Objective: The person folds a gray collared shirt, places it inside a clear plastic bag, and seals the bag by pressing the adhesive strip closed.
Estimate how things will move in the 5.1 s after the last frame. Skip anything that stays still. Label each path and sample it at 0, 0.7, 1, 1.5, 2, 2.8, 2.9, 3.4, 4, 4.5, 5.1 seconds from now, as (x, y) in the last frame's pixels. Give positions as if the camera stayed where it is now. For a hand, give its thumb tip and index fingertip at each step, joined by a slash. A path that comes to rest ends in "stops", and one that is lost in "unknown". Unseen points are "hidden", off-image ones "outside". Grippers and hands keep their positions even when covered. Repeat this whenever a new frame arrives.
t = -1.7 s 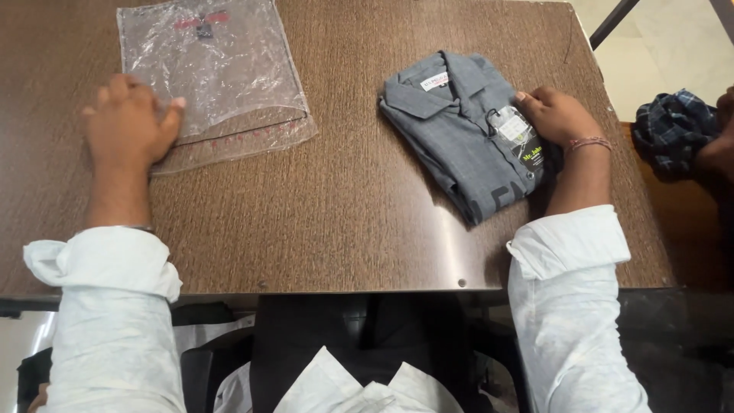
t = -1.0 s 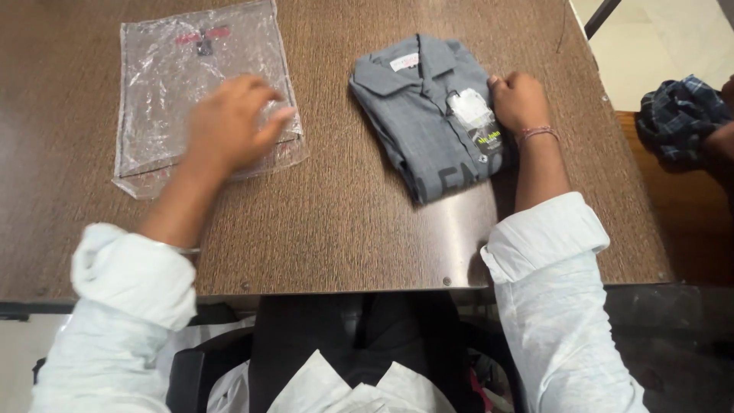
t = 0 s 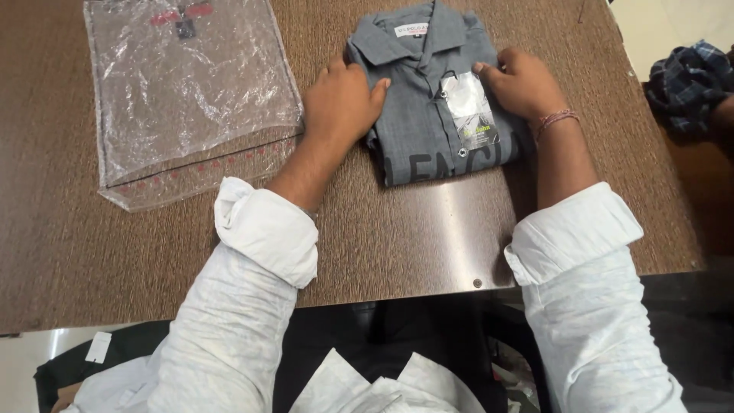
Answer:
gray collared shirt: (434, 98) (432, 98) (431, 99) (425, 101) (420, 87) (423, 88) (423, 88) (435, 98) (437, 103) (427, 148) (428, 176)
left hand: (387, 83)/(354, 85) (381, 72)/(361, 66) (366, 36)/(359, 53) (394, 54)/(375, 42) (408, 61)/(373, 14) (417, 83)/outside (418, 83)/outside (405, 78)/(422, 41) (398, 68)/(411, 15) (423, 72)/outside (410, 96)/(425, 65)
right hand: (478, 68)/(500, 66) (481, 65)/(484, 62) (492, 33)/(482, 47) (457, 39)/(455, 50) (425, 53)/(459, 32) (425, 47)/(459, 32) (423, 46)/(458, 40) (418, 80)/(454, 38) (435, 71)/(438, 22) (415, 113)/(408, 81) (407, 147)/(416, 125)

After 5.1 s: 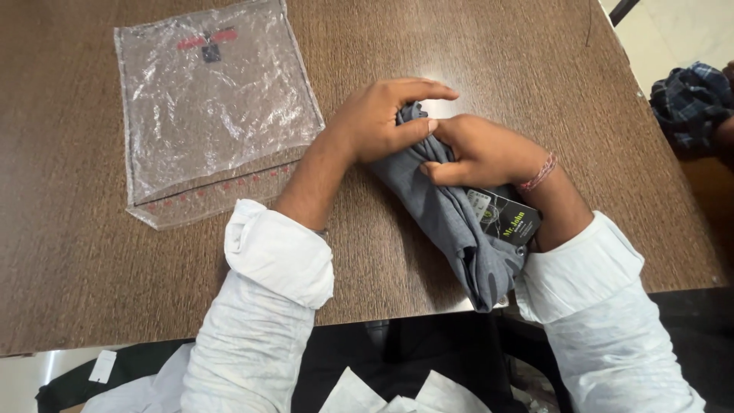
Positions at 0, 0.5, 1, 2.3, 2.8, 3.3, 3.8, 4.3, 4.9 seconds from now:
gray collared shirt: (450, 201) (446, 188) (418, 111) (413, 113) (367, 87) (413, 83) (410, 121) (418, 168) (385, 160)
left hand: (432, 126)/(445, 96) (426, 100)/(404, 108) (354, 45)/(342, 67) (359, 54)/(345, 69) (277, 87)/(280, 81) unknown
right hand: (428, 172)/(435, 151) (427, 162)/(434, 139) (471, 92)/(474, 68) (442, 130)/(434, 110) (432, 150)/(445, 83) (467, 116)/(467, 80) (503, 88)/(494, 65) (465, 151)/(448, 119) (428, 191)/(432, 133)

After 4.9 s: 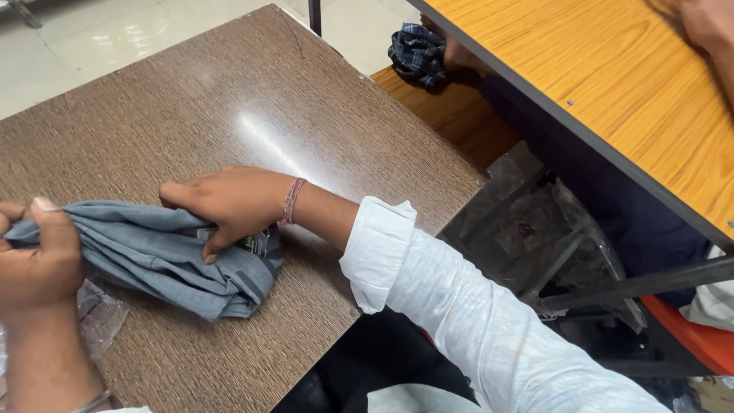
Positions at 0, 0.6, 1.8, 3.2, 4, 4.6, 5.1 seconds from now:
gray collared shirt: (161, 255) (133, 236) (106, 234) (99, 228) (97, 225) (90, 217) (121, 222)
left hand: (45, 229)/(45, 241) (21, 228)/(20, 238) outside outside outside/(1, 213) (154, 218)/(95, 168) (158, 231)/(85, 197)
right hand: (206, 264)/(171, 212) (178, 198)/(145, 200) (177, 250)/(163, 211) (151, 227)/(107, 179) (118, 210)/(148, 183) (127, 192)/(151, 175) (133, 199)/(165, 181)

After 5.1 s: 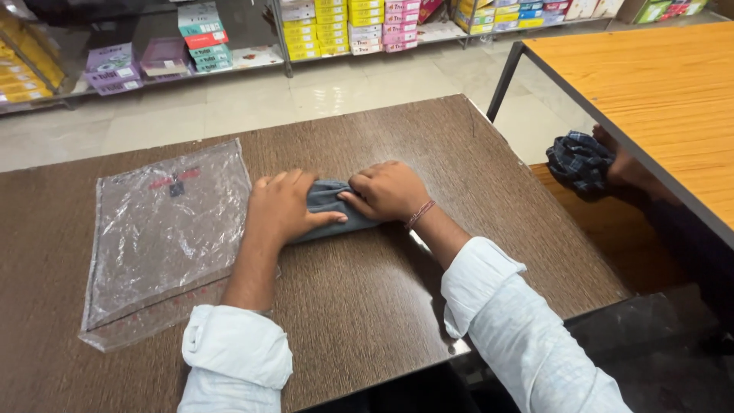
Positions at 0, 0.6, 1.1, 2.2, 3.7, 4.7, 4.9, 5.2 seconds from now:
gray collared shirt: (327, 209) (328, 215) (322, 198) (323, 211) (346, 152) (329, 176) (324, 184) (325, 185)
clear plastic bag: (174, 241) (174, 241) (174, 241) (174, 241) (188, 197) (211, 185) (217, 180) (239, 172)
left hand: (346, 223)/(313, 185) (347, 216)/(320, 191) (322, 200)/(307, 187) (322, 224)/(297, 190) (213, 236)/(203, 232) (237, 177)/(235, 176) (242, 171)/(240, 166) (273, 173)/(268, 164)
right hand: (343, 196)/(362, 191) (344, 198)/(357, 190) (318, 223)/(312, 178) (337, 224)/(356, 197) (352, 170)/(376, 164) (344, 188)/(367, 176) (344, 199)/(358, 181) (342, 204)/(356, 184)

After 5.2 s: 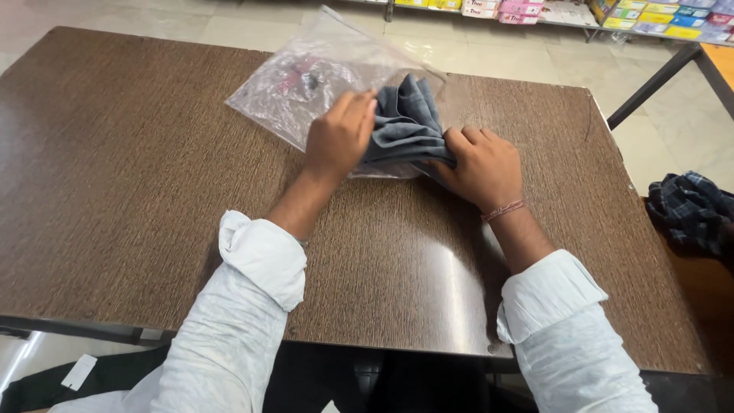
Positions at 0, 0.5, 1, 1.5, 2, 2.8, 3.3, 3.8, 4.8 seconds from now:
gray collared shirt: (419, 135) (433, 120) (434, 116) (471, 106) (466, 108) (484, 109) (461, 121) (465, 127) (458, 133)
clear plastic bag: (333, 94) (372, 85) (399, 78) (478, 73) (476, 75) (474, 99) (454, 120) (454, 129) (445, 112)
left hand: (370, 104)/(368, 93) (426, 143)/(431, 125) (445, 171)/(451, 159) (413, 154)/(419, 112) (368, 111)/(380, 82) (396, 123)/(411, 108) (392, 123)/(402, 113) (391, 127)/(405, 116) (403, 134)/(417, 126)
right hand: (430, 161)/(452, 144) (438, 141)/(458, 140) (458, 120)/(427, 131) (500, 116)/(452, 113) (482, 131)/(464, 126) (494, 119)/(479, 120) (470, 113)/(467, 114) (477, 115)/(469, 116) (454, 131)/(480, 121)

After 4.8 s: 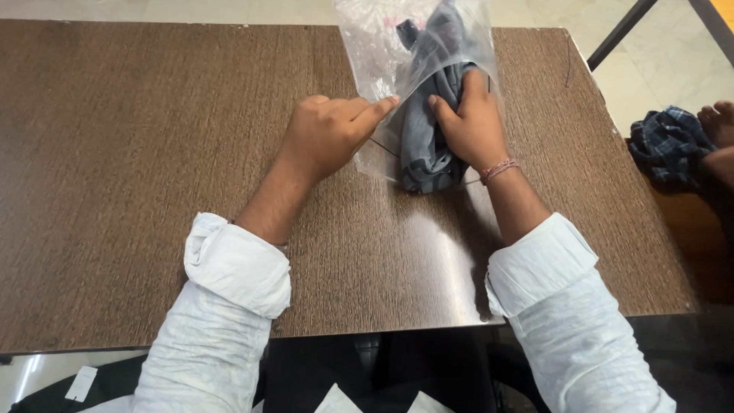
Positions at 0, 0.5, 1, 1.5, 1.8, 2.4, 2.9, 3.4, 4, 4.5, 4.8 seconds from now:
gray collared shirt: (438, 101) (422, 122) (394, 139) (395, 114) (409, 97) (445, 92) (457, 90) (459, 94) (428, 103) (419, 102) (415, 103)
clear plastic bag: (422, 78) (411, 97) (386, 115) (397, 103) (413, 103) (458, 103) (478, 99) (466, 103) (435, 108) (419, 109) (416, 110)
left hand: (376, 108)/(391, 98) (407, 135)/(381, 87) (392, 104)/(396, 91) (426, 142)/(434, 129) (447, 172)/(464, 167) (433, 161)/(449, 132) (400, 151)/(407, 89) (369, 140)/(398, 86) (391, 162)/(373, 75) (355, 161)/(352, 106) (335, 152)/(336, 112)
right hand: (433, 100)/(461, 86) (416, 118)/(442, 98) (391, 144)/(409, 130) (390, 135)/(405, 108) (391, 115)/(426, 91) (445, 83)/(474, 69) (485, 71)/(474, 66) (477, 72)/(501, 64) (438, 100)/(462, 61) (409, 148)/(411, 99) (411, 174)/(397, 117)

